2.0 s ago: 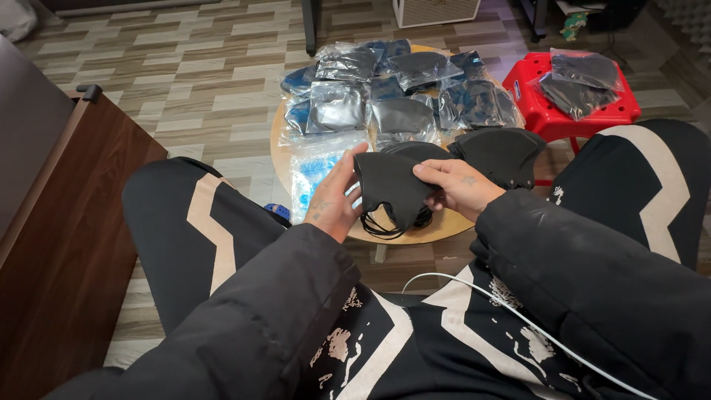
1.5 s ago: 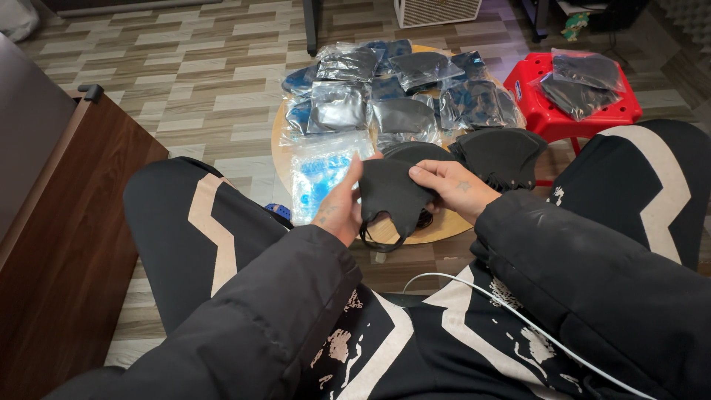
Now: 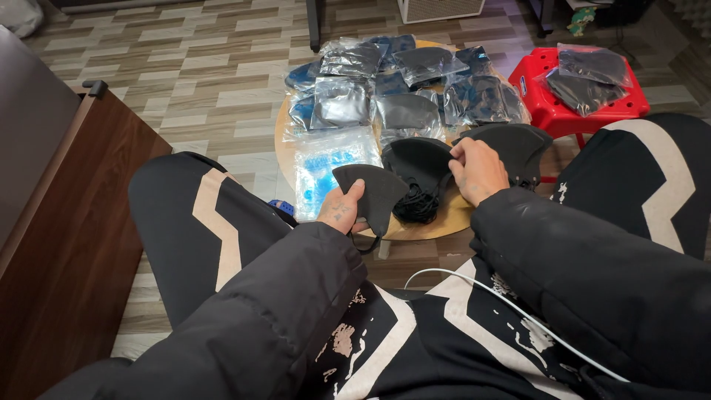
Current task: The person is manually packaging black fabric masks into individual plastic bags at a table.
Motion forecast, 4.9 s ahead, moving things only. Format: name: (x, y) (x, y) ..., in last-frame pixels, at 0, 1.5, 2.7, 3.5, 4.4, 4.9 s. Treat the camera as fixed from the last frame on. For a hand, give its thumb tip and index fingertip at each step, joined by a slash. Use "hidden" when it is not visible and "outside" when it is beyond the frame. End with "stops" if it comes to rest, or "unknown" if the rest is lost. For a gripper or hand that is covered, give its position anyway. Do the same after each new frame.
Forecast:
black fabric mask: (419, 159) (389, 186) hidden hidden hidden hidden
black fabric mask: hidden hidden (412, 158) (417, 159) (388, 184) hidden
left hand: (368, 180)/(356, 186) (375, 156)/(363, 172) (354, 175)/(347, 185) (365, 176)/(353, 183) (372, 166)/(362, 172) (362, 149)/(369, 169)
right hand: (452, 166)/(455, 157) (414, 169)/(411, 180) (427, 176)/(427, 174) (447, 167)/(452, 153) (416, 172)/(413, 170) (416, 173)/(413, 183)

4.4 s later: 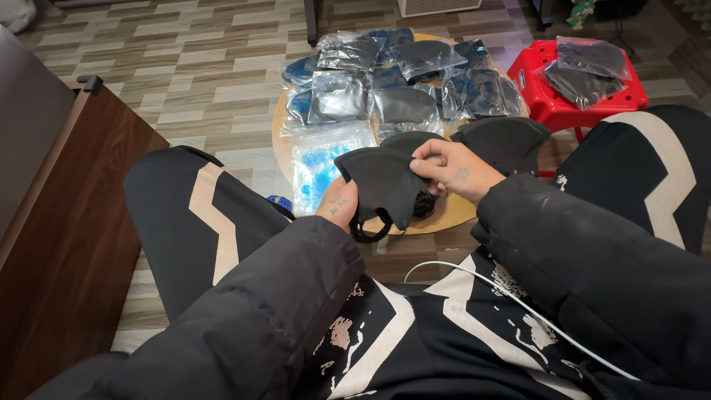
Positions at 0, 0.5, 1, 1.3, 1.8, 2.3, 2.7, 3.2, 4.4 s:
stack of black fabric masks: (374, 182) (385, 185) (391, 179) (392, 181) (388, 184) (369, 184) (370, 184) (357, 176) (392, 178)
black fabric mask: hidden hidden hidden hidden hidden (415, 152) (413, 154) (426, 169) hidden
left hand: (371, 162)/(361, 167) (361, 143)/(368, 164) (345, 144)/(365, 136) (348, 145)/(370, 140) (383, 163)/(380, 173) (358, 171)/(346, 176) (361, 169)/(348, 175) (347, 167)/(336, 172) (348, 144)/(366, 137)
right hand: (415, 167)/(413, 165) (415, 169)/(413, 178) (413, 158)/(410, 171) (410, 158)/(407, 174) (408, 155)/(407, 172) (426, 183)/(427, 175) (436, 168)/(441, 165) (453, 149)/(448, 146) (411, 158)/(406, 171)

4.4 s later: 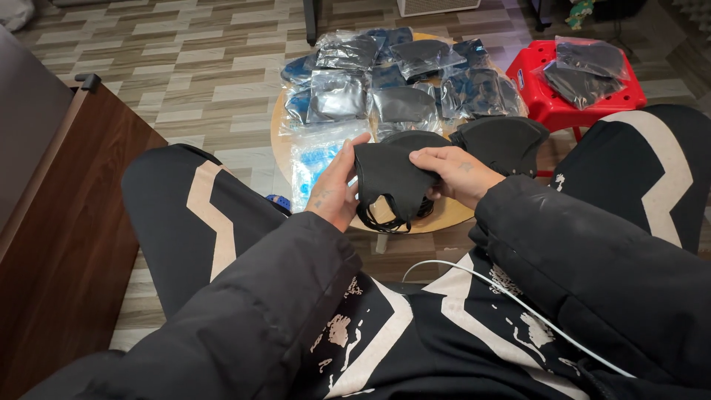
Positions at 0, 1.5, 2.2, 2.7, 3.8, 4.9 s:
stack of black fabric masks: (391, 177) (373, 186) (371, 184) (361, 171) (394, 172) (370, 179)
left hand: (347, 142)/(365, 135) (360, 169)/(347, 175) (362, 167)/(351, 174) (360, 157)/(355, 163) (349, 137)/(368, 133) (363, 164)/(348, 169)
right hand: (411, 157)/(406, 169) (423, 175)/(428, 171) (451, 143)/(451, 140) (441, 143)/(434, 139) (415, 153)/(410, 165) (422, 182)/(424, 174)

